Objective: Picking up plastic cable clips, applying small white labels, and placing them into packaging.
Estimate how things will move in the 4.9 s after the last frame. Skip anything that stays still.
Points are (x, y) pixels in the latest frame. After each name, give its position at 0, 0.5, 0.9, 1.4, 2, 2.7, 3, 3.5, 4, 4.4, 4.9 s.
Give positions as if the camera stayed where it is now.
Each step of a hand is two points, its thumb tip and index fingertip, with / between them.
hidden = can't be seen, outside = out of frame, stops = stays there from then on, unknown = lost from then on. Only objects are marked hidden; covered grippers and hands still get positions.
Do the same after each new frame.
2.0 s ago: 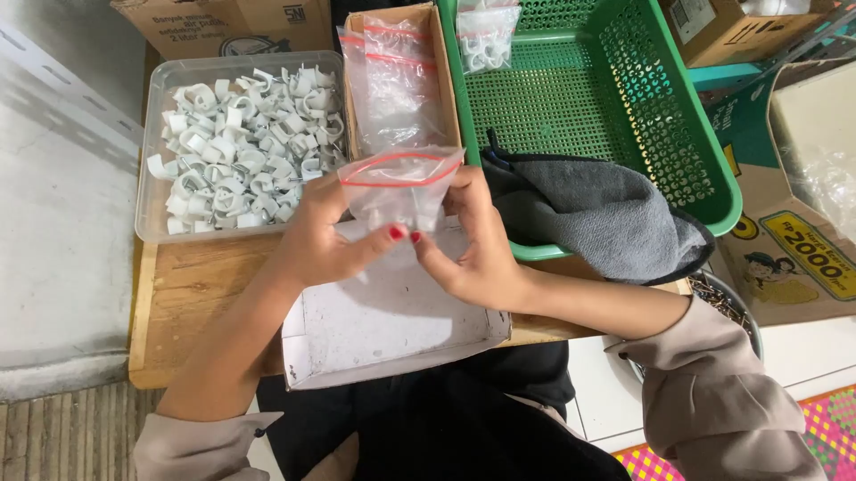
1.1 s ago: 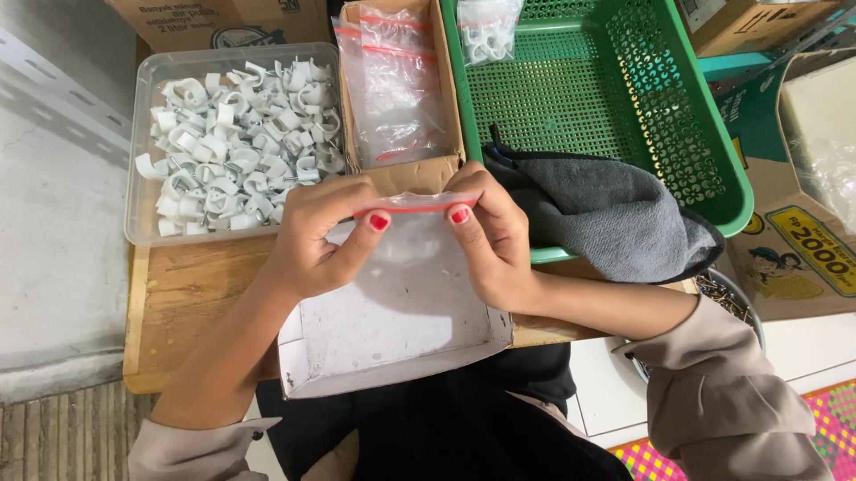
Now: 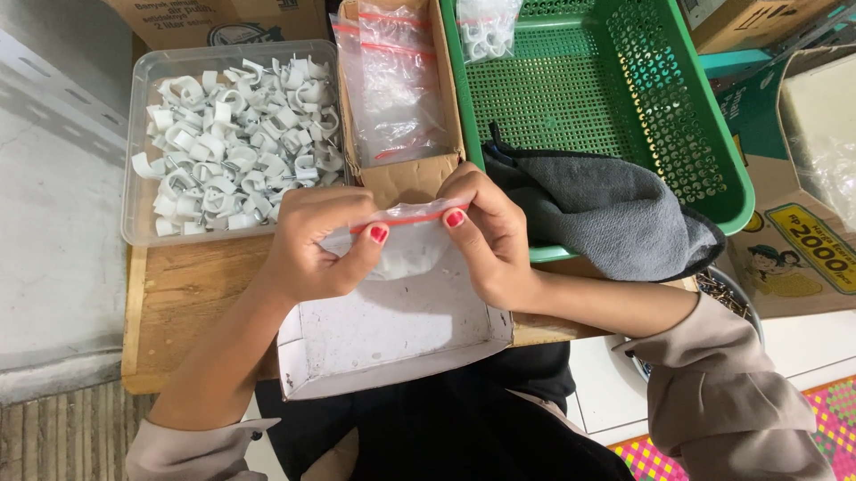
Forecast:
clear zip bag of white cable clips: (403, 240) (406, 241) (404, 237) (402, 231) (401, 237) (403, 235) (408, 233) (404, 228) (397, 226) (394, 232) (392, 225)
left hand: (384, 218)/(361, 251) (396, 221)/(369, 254) (398, 222)/(383, 239) (402, 223)/(389, 238) (400, 219)/(371, 243) (405, 222)/(385, 242) (391, 218)/(379, 245) (381, 208)/(361, 245) (361, 206)/(339, 241) (366, 206)/(361, 237) (376, 200)/(382, 214)
right hand: (452, 210)/(438, 219) (435, 220)/(430, 223) (433, 217)/(429, 222) (415, 217)/(410, 220) (411, 217)/(405, 223) (421, 213)/(412, 222) (445, 206)/(437, 213) (450, 206)/(437, 207) (461, 198)/(449, 203) (439, 211)/(434, 220) (421, 219)/(410, 204)

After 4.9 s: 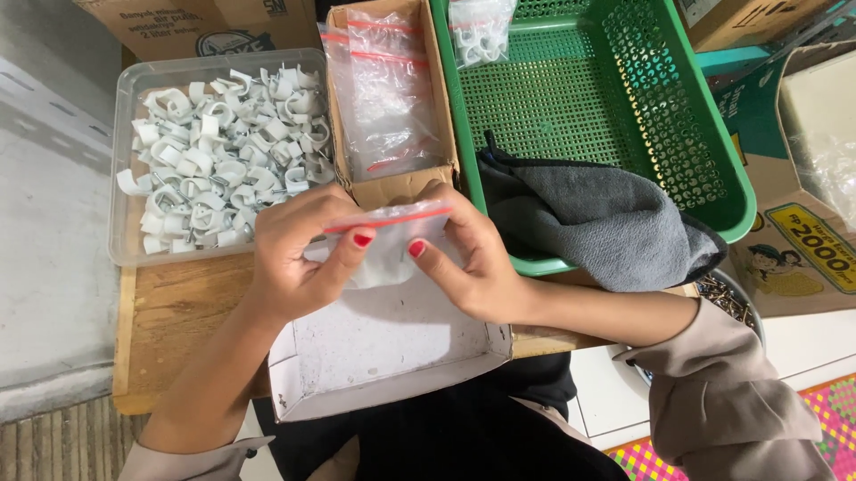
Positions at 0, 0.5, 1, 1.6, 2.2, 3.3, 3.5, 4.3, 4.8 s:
clear zip bag of white cable clips: (385, 247) (394, 258) (404, 250) (404, 224) (397, 207) (399, 201) (392, 204) (388, 229) (394, 246)
left hand: (368, 224)/(375, 236) (405, 266)/(403, 261) (389, 235)/(383, 245) (351, 214)/(323, 185) (345, 214)/(345, 199) (350, 211)/(355, 203) (343, 207)/(345, 200) (337, 207)/(347, 203) (348, 205)/(352, 193)
right hand: (415, 239)/(404, 224) (432, 242)/(406, 243) (460, 220)/(440, 229) (471, 214)/(484, 220) (468, 207)/(452, 190) (432, 226)/(439, 184) (419, 233)/(429, 186) (430, 233)/(417, 224) (442, 228)/(428, 220)

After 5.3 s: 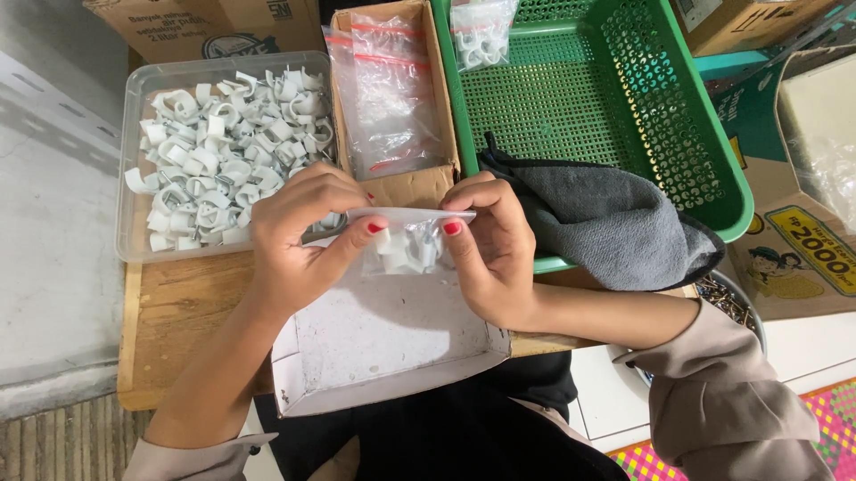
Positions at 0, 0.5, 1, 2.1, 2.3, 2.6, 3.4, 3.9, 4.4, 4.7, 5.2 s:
clear zip bag of white cable clips: (408, 242) (405, 241) (403, 243) (429, 265) (466, 288) (540, 209) (506, 54) (494, 57) (495, 51) (497, 43) (499, 37)
left hand: (384, 212)/(375, 219) (375, 220)/(372, 226) (369, 216)/(367, 225) (365, 259)/(368, 259) (422, 282)/(407, 264) (466, 188)/(469, 178) (454, 35)/(465, 49) (452, 42)/(459, 30) (454, 50)/(459, 24) (456, 44)/(454, 24) (466, 24)/outside
right hand: (454, 219)/(448, 211) (457, 217)/(449, 217) (461, 216)/(450, 218) (499, 245)/(485, 243) (555, 252)/(530, 260) (618, 155)/(598, 176) (546, 33)/(539, 33) (492, 86)/(514, 36) (482, 74)/(526, 17) (476, 74)/(523, 19) (472, 68)/(518, 23)

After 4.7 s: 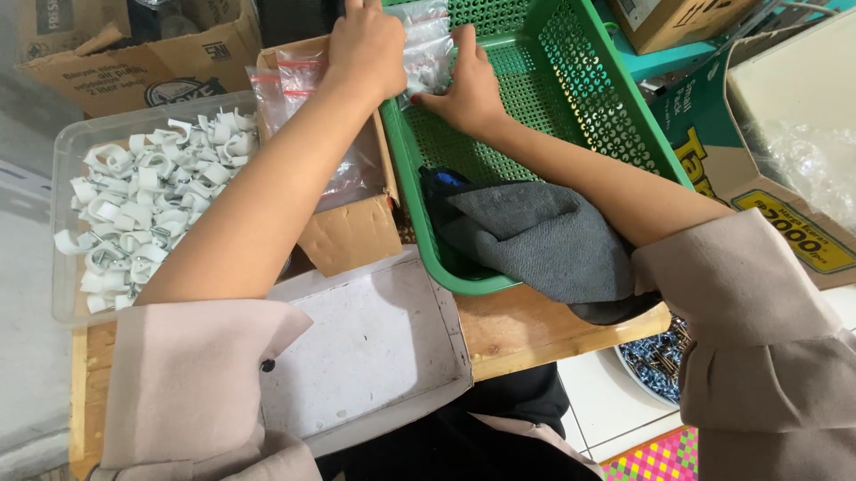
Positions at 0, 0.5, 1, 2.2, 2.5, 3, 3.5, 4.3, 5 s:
clear zip bag of white cable clips: (427, 67) (428, 61) (430, 63) (407, 70) stops
white plastic cable clip with nail: hidden hidden hidden hidden hidden hidden hidden (198, 162) (276, 369)
left hand: (392, 70)/(387, 51) (396, 51)/(386, 10) (397, 37)/(390, 15) unknown
right hand: (415, 98)/(452, 41) (412, 92)/(449, 45) (413, 88)/(452, 39) (424, 38)/outside (284, 197)/(263, 172) (267, 190)/(230, 157) (242, 193)/(227, 196) (209, 168)/(178, 166) (276, 370)/(279, 358)

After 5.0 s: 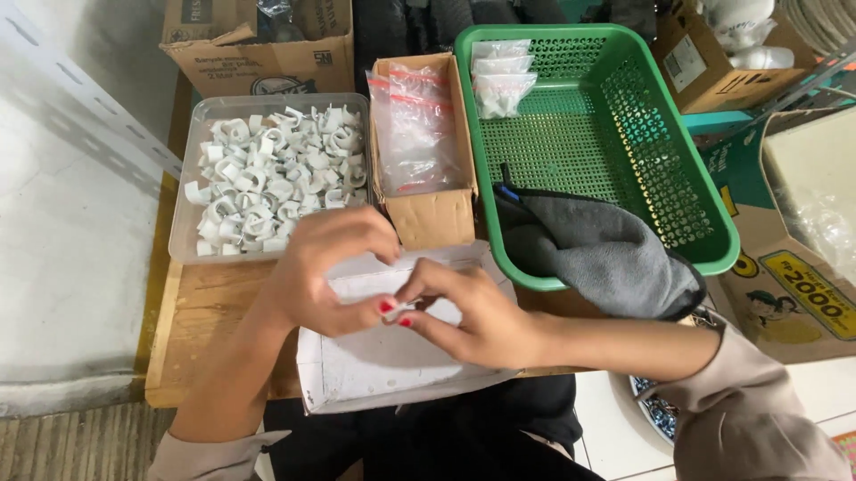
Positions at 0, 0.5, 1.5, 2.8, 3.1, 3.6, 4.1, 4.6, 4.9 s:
white plastic cable clip with nail: (399, 311) (420, 290) (418, 278) (410, 276) (408, 273) stops
left hand: (402, 299)/(394, 270) (430, 290)/(403, 275) (423, 259)/(400, 279) (408, 259)/(400, 285) (410, 257)/(393, 286) (410, 257)/(398, 285) (412, 255)/(402, 285) (408, 254)/(407, 279) (409, 255)/(409, 279)
right hand: (399, 312)/(402, 302) (420, 268)/(426, 287) (429, 264)/(436, 280) (425, 277)/(427, 285) (428, 266)/(422, 297) (426, 276)/(421, 288) (416, 280)/(413, 293) (425, 278)/(425, 285) (426, 273)/(426, 286)

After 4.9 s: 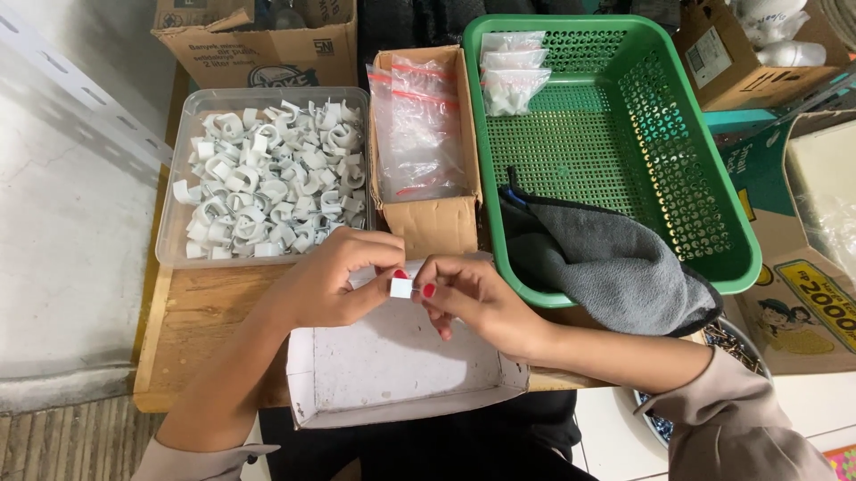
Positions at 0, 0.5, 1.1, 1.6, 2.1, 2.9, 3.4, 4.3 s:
left hand: (404, 272)/(404, 296) (405, 270)/(402, 296) (403, 272)/(403, 297) (409, 273)/(398, 300) (409, 272)/(401, 301) (409, 276)/(404, 301) (411, 280)/(394, 304) (417, 287)/(388, 310)
right hand: (422, 291)/(421, 304) (424, 281)/(421, 311) (416, 295)/(416, 319) (418, 294)/(414, 318) (418, 290)/(414, 322) (418, 288)/(412, 315) (418, 303)/(416, 318) (423, 300)/(432, 330)

